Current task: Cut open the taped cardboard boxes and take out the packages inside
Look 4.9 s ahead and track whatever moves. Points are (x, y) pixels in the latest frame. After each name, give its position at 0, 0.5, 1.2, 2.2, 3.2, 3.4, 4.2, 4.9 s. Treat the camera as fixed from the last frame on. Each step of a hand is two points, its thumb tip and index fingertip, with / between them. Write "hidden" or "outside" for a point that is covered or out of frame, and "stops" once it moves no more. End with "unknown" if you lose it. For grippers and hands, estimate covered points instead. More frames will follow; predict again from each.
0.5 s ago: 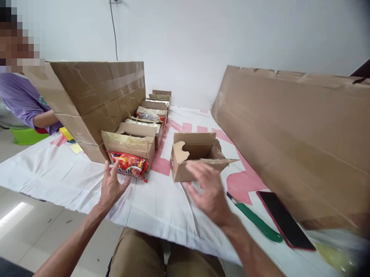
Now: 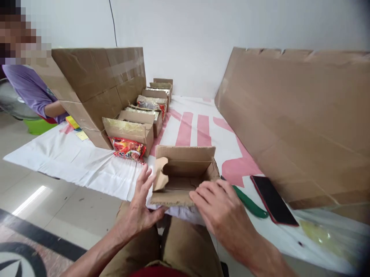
small open cardboard box: (185, 177) (188, 184) (188, 181) (193, 184) (119, 162) (117, 161) (113, 162) (113, 162)
left hand: (163, 201)/(155, 175) (164, 209)/(161, 199) (160, 194)/(160, 188) (158, 184)/(154, 171) (93, 172)/(85, 165) (104, 173)/(90, 164) (122, 196)/(117, 181) (145, 239)/(151, 234)
right hand: (199, 194)/(191, 196) (226, 226)/(233, 182) (221, 194)/(224, 169) (219, 198)/(218, 166) (134, 183)/(143, 163) (133, 183)/(141, 165) (154, 226)/(149, 222) (154, 242)/(150, 242)

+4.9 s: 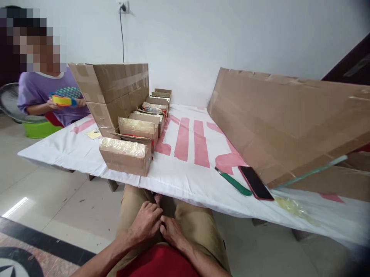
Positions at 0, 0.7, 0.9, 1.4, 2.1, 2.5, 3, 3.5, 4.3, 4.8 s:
left hand: (157, 219)/(161, 216) (156, 228)/(158, 226) (155, 229)/(157, 227) (159, 232)/(160, 228) (131, 182)/(124, 173) (135, 167)/(114, 157) (140, 164)/(120, 154) (136, 170)/(117, 162) (180, 191)/(181, 189) unknown
right hand: (163, 226)/(159, 227) (163, 235)/(160, 232) (163, 236)/(161, 234) (166, 232)/(163, 234) (160, 211)/(155, 212) (143, 176)/(146, 161) (146, 173)/(149, 161) (146, 174)/(148, 162) (126, 225)/(131, 188) (180, 197)/(177, 187)

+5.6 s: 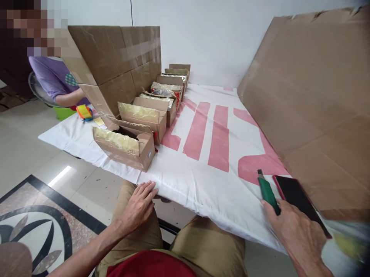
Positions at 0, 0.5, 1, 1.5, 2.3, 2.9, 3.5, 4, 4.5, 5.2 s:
left hand: (149, 201)/(158, 191) (152, 190)/(154, 192) (138, 196)/(141, 196) (149, 207)/(150, 208) (148, 207)/(151, 207) (149, 211)/(153, 210) (151, 217)/(155, 216) (152, 214)/(155, 215) (121, 168)/(108, 152) (129, 152)/(127, 143)
right hand: (265, 200)/(273, 202) (226, 205)/(223, 198) (156, 247)/(155, 242) (193, 219)/(188, 211) (182, 225)/(178, 208) (156, 219)/(155, 192) (167, 229)/(166, 233) (160, 233)/(158, 240) (152, 156)/(152, 155) (151, 154)/(150, 157)

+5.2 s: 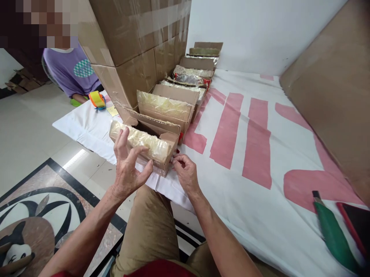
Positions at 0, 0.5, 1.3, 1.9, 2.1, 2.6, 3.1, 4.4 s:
small white sticker: (173, 160) (174, 160) (179, 161) (307, 214) (306, 208) (303, 196) stops
left hand: (150, 159)/(149, 148) (150, 161)/(149, 153) (148, 161)/(148, 151) (189, 208)/(197, 209) (190, 201)/(197, 202) (189, 197)/(195, 198) (190, 196)/(196, 197) unknown
right hand: (174, 160)/(173, 163) (172, 162)/(170, 162) (182, 162)/(180, 163) (309, 213)/(300, 213) (322, 207)/(312, 206) (324, 206)/(304, 200) (239, 218)/(231, 206) (124, 260)/(129, 242)

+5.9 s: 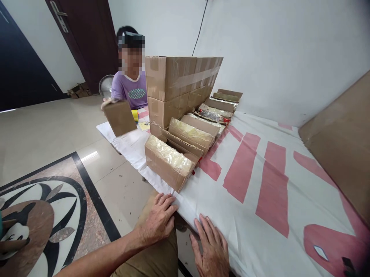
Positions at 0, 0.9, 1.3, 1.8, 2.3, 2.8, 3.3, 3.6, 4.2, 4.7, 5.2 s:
small taped cardboard box: (120, 118) (120, 118) (120, 118) (141, 134) (121, 135) (95, 168) (200, 251) (286, 233) (271, 225) (281, 227) (271, 222)
green utility knife: (350, 269) (350, 269) (350, 269) (350, 269) (350, 269) (350, 269) (350, 269) (350, 269) (350, 269) outside (289, 217)
left hand: (170, 216)/(179, 209) (172, 218)/(179, 209) (139, 166)/(142, 159) (131, 121)/(128, 121) (105, 127)/(102, 126) unknown
right hand: (195, 233)/(194, 218) (193, 233)/(193, 222) (168, 215)/(164, 201) (154, 201)/(149, 186) (130, 170)/(136, 152) (109, 201)/(120, 176) outside outside/(327, 269) outside/(316, 270) outside (306, 228)/(282, 212)

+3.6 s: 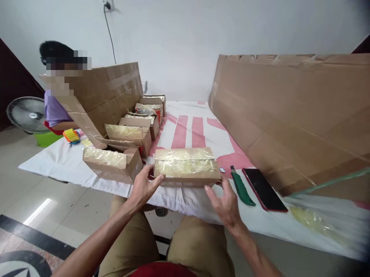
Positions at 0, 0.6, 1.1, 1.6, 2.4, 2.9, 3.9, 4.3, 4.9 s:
green utility knife: (242, 188) (242, 188) (238, 175) (184, 156) (179, 156) (185, 156) (236, 170) (261, 177) (226, 194)
left hand: (163, 176)/(158, 169) (162, 166)/(162, 160) (167, 156)/(162, 147) (164, 158)/(160, 151) (162, 160)/(158, 153) (161, 160)/(158, 153) (160, 161)/(161, 154) (161, 159)/(162, 155) (164, 167)/(159, 155)
right hand: (206, 185)/(211, 174) (213, 188)/(213, 178) (242, 182)/(244, 178) (189, 158)/(184, 156) (184, 156)/(191, 161) (189, 157)/(193, 158) unknown

